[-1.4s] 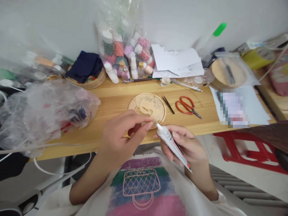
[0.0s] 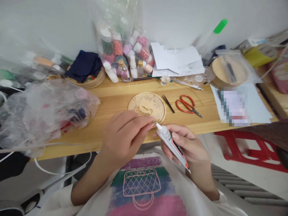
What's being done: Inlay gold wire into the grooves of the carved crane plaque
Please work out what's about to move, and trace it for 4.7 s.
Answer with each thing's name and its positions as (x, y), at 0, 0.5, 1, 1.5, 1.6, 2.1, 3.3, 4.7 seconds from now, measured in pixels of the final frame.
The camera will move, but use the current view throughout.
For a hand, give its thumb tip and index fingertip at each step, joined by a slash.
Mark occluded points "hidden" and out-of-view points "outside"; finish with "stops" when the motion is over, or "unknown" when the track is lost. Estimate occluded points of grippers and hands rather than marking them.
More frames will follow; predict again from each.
white B-7000 glue tube: (172, 146) (172, 149) (172, 148) (173, 150) (173, 151) (182, 136) hidden (176, 14)
left hand: (150, 124)/(154, 121) (146, 124)/(153, 124) (149, 123)/(153, 123) (148, 125)/(155, 126) (150, 125)/(155, 126) (154, 113)/(155, 116) unknown
right hand: (172, 134)/(157, 135) (167, 136)/(157, 134) (168, 137)/(157, 133) (168, 140)/(157, 136) (168, 138)/(155, 135) (184, 122)/(161, 136) unknown

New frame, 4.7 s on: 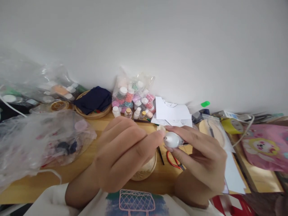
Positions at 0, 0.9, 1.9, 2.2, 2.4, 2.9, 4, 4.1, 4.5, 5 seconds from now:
white B-7000 glue tube: (176, 141) (176, 142) (170, 144) (172, 147) (173, 147) (167, 144) (167, 154) (166, 152) (165, 153) (164, 142)
right hand: (170, 144)/(166, 128) (166, 148)/(169, 137) (172, 153)/(160, 136) (178, 151)/(156, 141) (177, 150)/(156, 141) (173, 151)/(155, 138) (177, 163)/(158, 129) (165, 172)/(160, 135) (172, 145)/(155, 134) (164, 141)/(159, 127)

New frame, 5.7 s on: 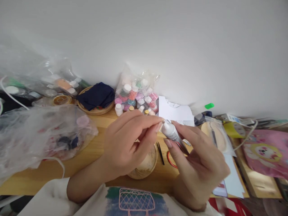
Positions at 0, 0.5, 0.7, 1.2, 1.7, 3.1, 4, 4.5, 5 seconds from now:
white B-7000 glue tube: (174, 136) (173, 135) (173, 135) (173, 134) (170, 136) (169, 138) (171, 138) (174, 141) (177, 157)
left hand: (158, 122)/(163, 124) (157, 121)/(165, 125) (155, 120)/(162, 123) (153, 126)/(162, 123) (154, 122)/(161, 122) (152, 119)/(154, 121) (156, 124)/(161, 131) (156, 126)/(159, 137) (160, 126)/(162, 135)
right hand: (166, 140)/(171, 124) (167, 140)/(169, 125) (168, 140)/(169, 124) (173, 139)/(171, 123) (169, 140)/(166, 123) (168, 142)/(165, 126) (168, 143)/(166, 127) (172, 147)/(172, 132) (179, 160)/(168, 147)

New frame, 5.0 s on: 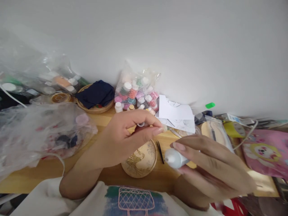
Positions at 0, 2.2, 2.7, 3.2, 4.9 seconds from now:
white B-7000 glue tube: (179, 158) hidden (184, 133) (188, 138) (211, 122)
left hand: (162, 125)/(164, 135) (167, 121)/(162, 134) (170, 119)/(168, 134) (172, 127)/(173, 138) (143, 126)/(125, 141)

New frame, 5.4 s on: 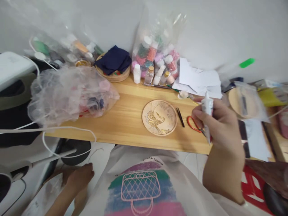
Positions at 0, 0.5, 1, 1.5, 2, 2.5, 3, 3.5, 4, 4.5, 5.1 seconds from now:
white B-7000 glue tube: (207, 115) (205, 135) (221, 153) (191, 129) (203, 118) (179, 102) (178, 104) (169, 105) (166, 106) stops
right hand: (194, 110)/(195, 101) (203, 127)/(214, 115) (208, 137)/(209, 121) (178, 121)/(178, 115) (188, 113)/(182, 109) (169, 99)/(161, 99) (165, 102)/(162, 99) (155, 104)/(156, 107) (153, 106)/(153, 109) stops

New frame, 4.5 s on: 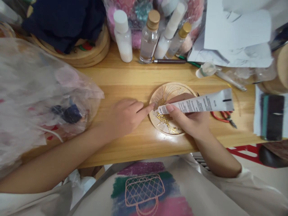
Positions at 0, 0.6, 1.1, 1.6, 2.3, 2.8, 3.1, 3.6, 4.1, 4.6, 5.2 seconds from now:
white B-7000 glue tube: (194, 105) (194, 105) (194, 104) (193, 105) (193, 104) (194, 104) (207, 104) (196, 106) stops
right hand: (166, 106)/(166, 109) (166, 106)/(167, 109) (166, 106)/(168, 109) (166, 106)/(167, 108) (166, 105)/(166, 108) (167, 105)/(168, 107) (176, 105)/(176, 104) (211, 85)/(175, 108) (229, 81)/(176, 106) (216, 92)/(184, 100) (190, 93)/(186, 104)

